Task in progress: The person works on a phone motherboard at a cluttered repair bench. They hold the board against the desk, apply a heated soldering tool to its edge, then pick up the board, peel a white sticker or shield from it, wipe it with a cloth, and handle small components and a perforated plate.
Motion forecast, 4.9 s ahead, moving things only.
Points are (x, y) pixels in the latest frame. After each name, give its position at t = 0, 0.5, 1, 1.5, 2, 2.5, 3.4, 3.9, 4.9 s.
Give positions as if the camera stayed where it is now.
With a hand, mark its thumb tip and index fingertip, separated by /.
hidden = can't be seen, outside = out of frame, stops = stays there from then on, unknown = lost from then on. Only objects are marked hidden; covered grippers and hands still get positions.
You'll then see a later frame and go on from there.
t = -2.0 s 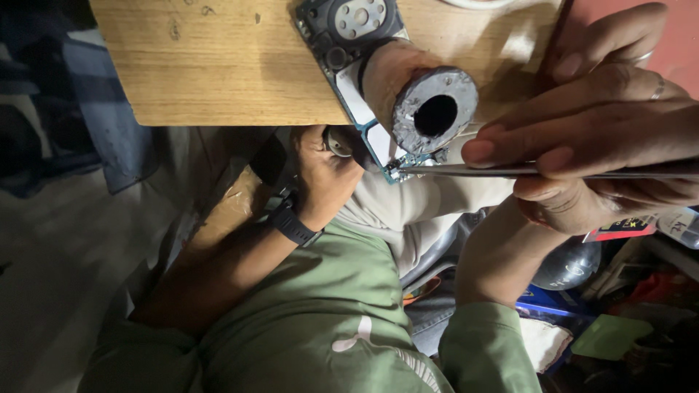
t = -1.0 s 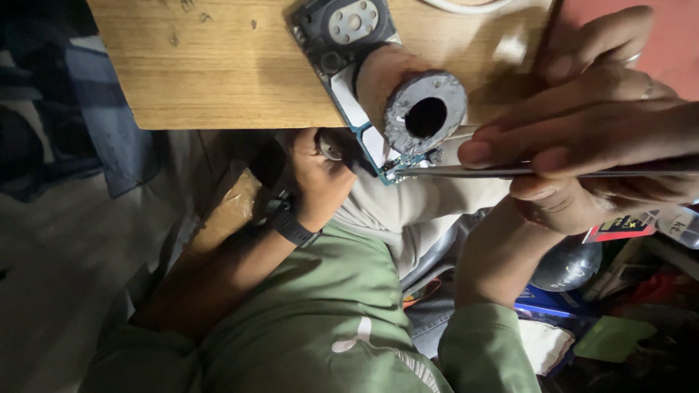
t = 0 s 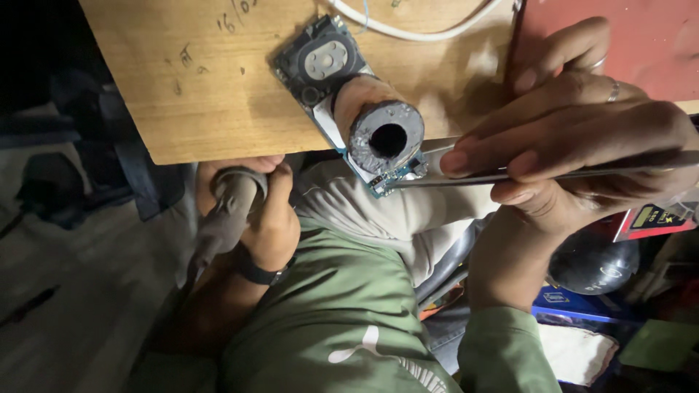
hot air gun handpiece: (227, 213) (150, 254) stops
metal tweezers: (535, 175) (533, 175) (521, 174) stops
left hand: (278, 162)/(259, 158) (216, 191)/(202, 195) (214, 195)/(206, 190) (215, 192)/(207, 190) (214, 193)/(208, 193) (213, 193)/(209, 192) (211, 193)/(207, 199) stops
right hand: (503, 210)/(511, 172) (497, 199)/(504, 166) (489, 198)/(496, 169) (482, 199)/(481, 173) (494, 206)/(495, 166) (488, 198)/(484, 173) (488, 201)/(480, 171) (489, 203)/(487, 168) (485, 201)/(480, 173)

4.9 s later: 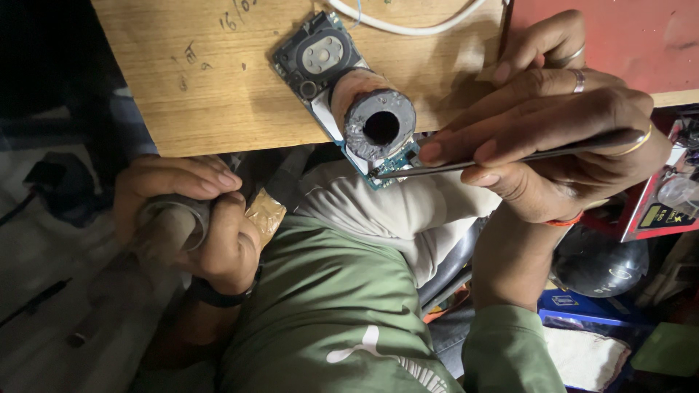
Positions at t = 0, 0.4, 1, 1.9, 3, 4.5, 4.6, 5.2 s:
metal tweezers: (509, 159) (509, 159) (509, 159) (516, 161) (522, 157) (509, 69) (527, 45) outside
right hand: (478, 187)/(474, 163) (477, 183)/(476, 165) (481, 187)/(484, 152) (490, 184)/(491, 157) (489, 176)/(499, 150) (525, 71)/(550, 56) (557, 38)/(558, 8) (463, 112)/(500, 1)

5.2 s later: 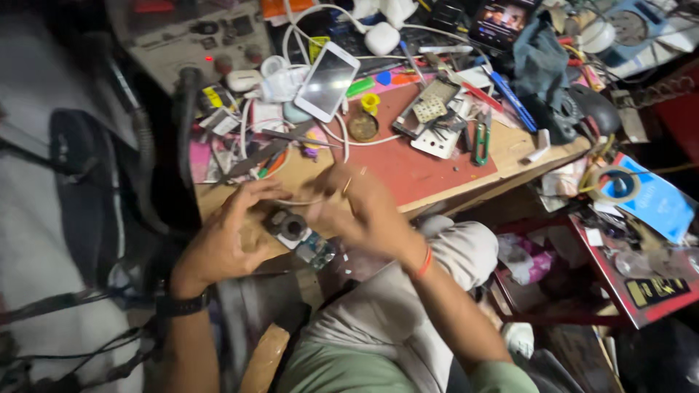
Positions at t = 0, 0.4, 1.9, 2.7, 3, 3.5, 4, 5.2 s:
phone motherboard: (303, 239) (291, 238) (291, 235) (436, 243) (438, 243) (431, 255) (426, 255) (421, 259)
solder wire spool: (293, 228) (293, 223) (397, 74) stops
small white sticker: hidden hidden hidden (455, 204) (452, 201) (445, 214) (438, 217) (430, 207)
left hand: (270, 242)/(272, 183) (277, 245)/(285, 184) (290, 236)/(292, 215) (441, 229)/(431, 214) (435, 234)/(422, 220) (429, 234)/(418, 224) (427, 237)/(417, 226) (424, 241)/(409, 230)
right hand: (310, 210)/(309, 183) (302, 243)/(294, 204) (534, 244)/(564, 232) (468, 259)/(468, 247) (444, 252)/(450, 245) (446, 264)/(449, 256) (442, 261)/(445, 255) (451, 261)/(448, 260)

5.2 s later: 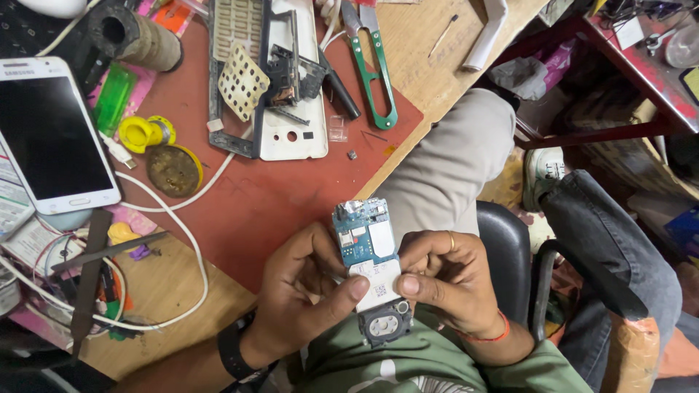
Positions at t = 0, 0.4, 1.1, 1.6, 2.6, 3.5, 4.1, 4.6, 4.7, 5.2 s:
phone motherboard: (372, 272) (372, 270) (380, 274) (382, 296) (369, 303) (324, 336) (300, 364) (297, 358) (300, 362) (350, 355)
small white sticker: (351, 207) (350, 207) (371, 231) (387, 248) (430, 295) (390, 378) outside (389, 387) (391, 389) (428, 356)
left hand: (357, 284)/(334, 272) (358, 282)/(336, 272) (367, 308)/(363, 257) (379, 342)/(382, 252) (371, 311)/(362, 298) (346, 316)/(329, 376) (313, 306)/outside (315, 313)/(341, 391) (310, 309)/outside (347, 321)/(362, 377)
right hand: (405, 281)/(403, 274) (405, 280)/(403, 273) (405, 287)/(402, 275) (418, 283)/(420, 264) (453, 286)/(428, 272) (419, 385)/(429, 349) (412, 388)/(406, 383) (407, 372)/(406, 362) (404, 377)/(407, 371) (427, 343)/(443, 339)

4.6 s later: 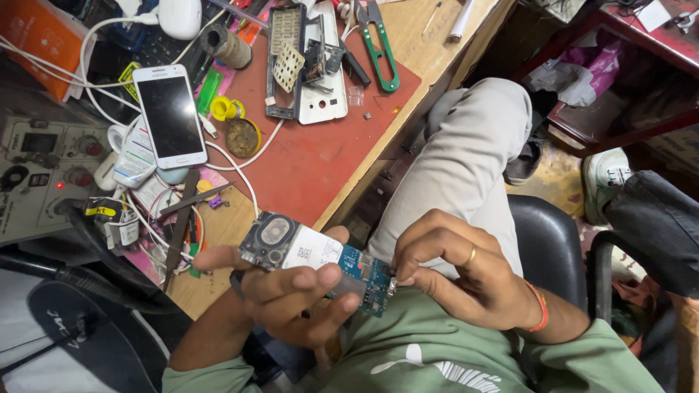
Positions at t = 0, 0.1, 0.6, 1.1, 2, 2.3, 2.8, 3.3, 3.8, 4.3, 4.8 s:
phone motherboard: (319, 260) (321, 258) (355, 245) (370, 242) (369, 222) (369, 221) (362, 215) (312, 182) (312, 177) (301, 179) (301, 179)
small white sticker: (392, 286) (393, 285) (425, 259) (421, 239) (412, 222) (414, 229) hidden hidden hidden hidden hidden
blue-grey cloth: hidden hidden hidden hidden hidden hidden hidden outside outside outside (403, 252)
left hand: (341, 250)/(357, 301) (335, 241)/(351, 301) (360, 238)/(362, 255) (375, 242)/(359, 215) (374, 228)/(349, 188) (372, 226)/(349, 196) (368, 221)/(341, 180) (320, 195)/(300, 157) (325, 194)/(306, 153) (343, 219)/(319, 171) (396, 280)/(398, 260)
right hand: (408, 276)/(407, 266) (405, 278)/(406, 269) (425, 250)/(436, 243) (418, 239)/(434, 245) (421, 230)/(424, 224) (422, 233)/(428, 227) (504, 209)/(520, 209) (423, 12)/outside outside (656, 23)/outside (467, 254)/(474, 239)

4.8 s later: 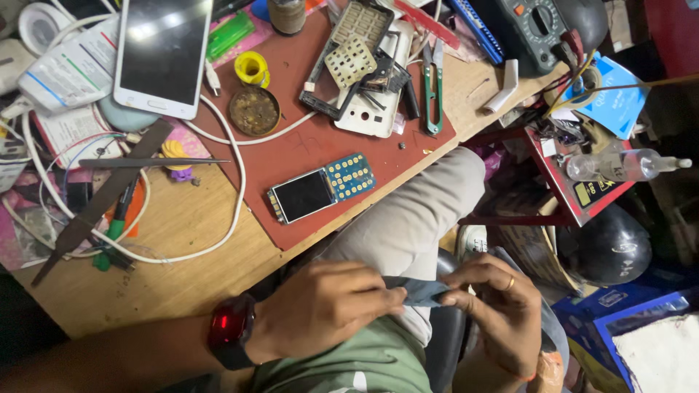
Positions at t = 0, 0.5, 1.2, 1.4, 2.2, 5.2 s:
blue-grey cloth: (417, 291) (403, 275) (399, 318) (408, 289) (384, 286) outside
left hand: (392, 316)/(399, 296) (386, 296)/(388, 275) (392, 292)/(381, 278) (383, 285)/(380, 270) (365, 261)/(362, 255) (302, 216)/(284, 163)
right hand: (444, 299)/(450, 286) (422, 306)/(432, 288) (435, 318)/(436, 307) (434, 331)/(430, 313) (424, 289)/(411, 289) outside

